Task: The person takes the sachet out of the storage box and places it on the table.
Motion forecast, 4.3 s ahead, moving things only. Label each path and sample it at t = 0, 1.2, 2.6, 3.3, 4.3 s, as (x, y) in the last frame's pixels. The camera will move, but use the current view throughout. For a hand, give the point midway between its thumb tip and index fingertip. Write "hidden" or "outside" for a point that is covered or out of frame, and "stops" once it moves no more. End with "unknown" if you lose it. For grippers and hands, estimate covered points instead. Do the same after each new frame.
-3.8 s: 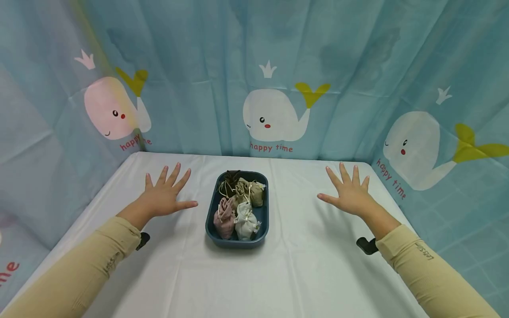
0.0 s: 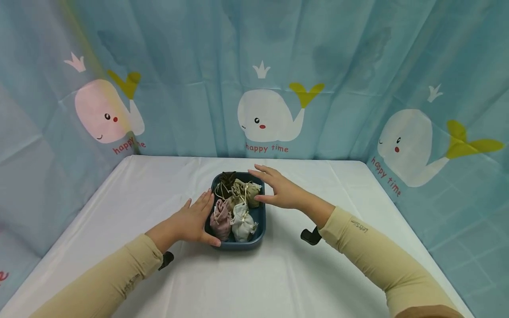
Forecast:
white drawstring sachet: (243, 224) (243, 224) (246, 226) (248, 223) (250, 216)
right hand: (246, 185) (233, 210) (242, 219) (243, 212) (247, 203)

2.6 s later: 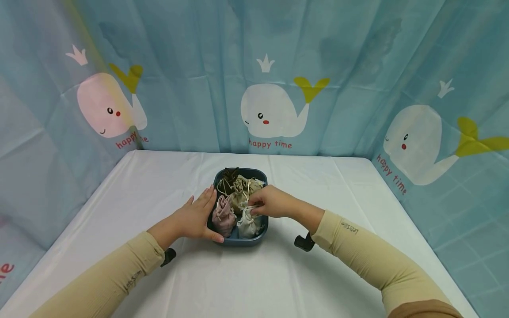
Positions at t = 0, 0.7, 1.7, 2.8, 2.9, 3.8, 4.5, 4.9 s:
white drawstring sachet: (248, 223) (250, 221) (252, 214) (265, 197) (268, 194) (293, 182) (293, 189) (292, 189)
right hand: (244, 216) (245, 209) (250, 200) (266, 185) (269, 182) (293, 169) (293, 178) (294, 179)

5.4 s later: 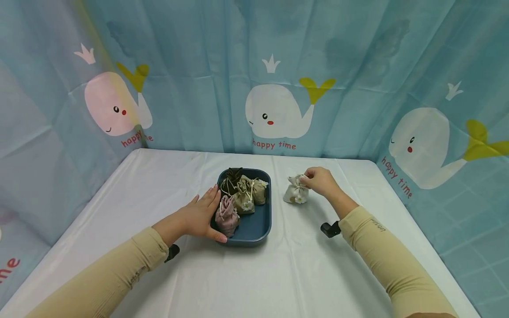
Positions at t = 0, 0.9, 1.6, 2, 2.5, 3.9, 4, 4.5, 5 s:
right hand: (298, 181) (302, 173) (291, 168) (275, 171) (252, 178) (224, 199) (223, 199) (222, 202) (223, 207)

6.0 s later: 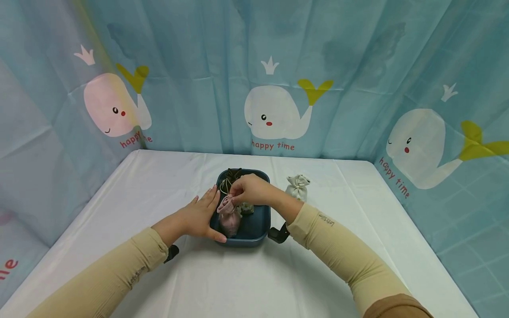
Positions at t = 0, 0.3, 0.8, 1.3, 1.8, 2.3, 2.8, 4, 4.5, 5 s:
pink drawstring sachet: (229, 216) (230, 213) (232, 207) (237, 201) (244, 197) (253, 190) (268, 181) (307, 171) (321, 173) (325, 176)
right hand: (225, 203) (226, 199) (231, 190) (237, 185) (245, 180) (255, 174) (272, 165) (315, 157) (329, 158) (334, 162)

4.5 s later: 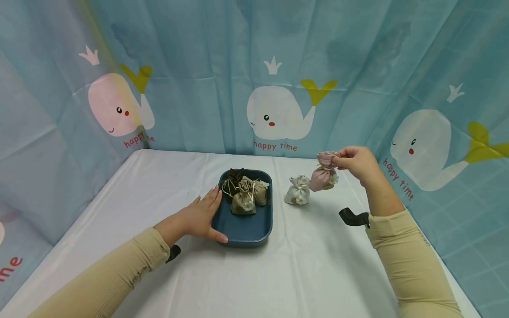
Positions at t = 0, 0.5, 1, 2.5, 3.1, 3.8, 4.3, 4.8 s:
pink drawstring sachet: (324, 174) (328, 177) (326, 182) (320, 192) stops
right hand: (331, 159) (337, 162) (336, 169) (327, 181) (328, 179) (334, 171) (322, 167) (305, 163)

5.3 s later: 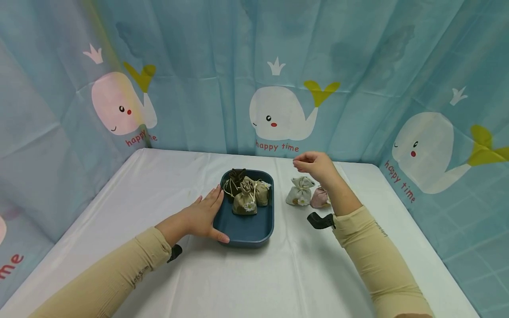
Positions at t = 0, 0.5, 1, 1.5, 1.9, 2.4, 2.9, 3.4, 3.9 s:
right hand: (289, 162) (273, 161) (257, 163) (247, 169) (243, 176) (243, 180) (243, 184) (243, 188) (242, 190)

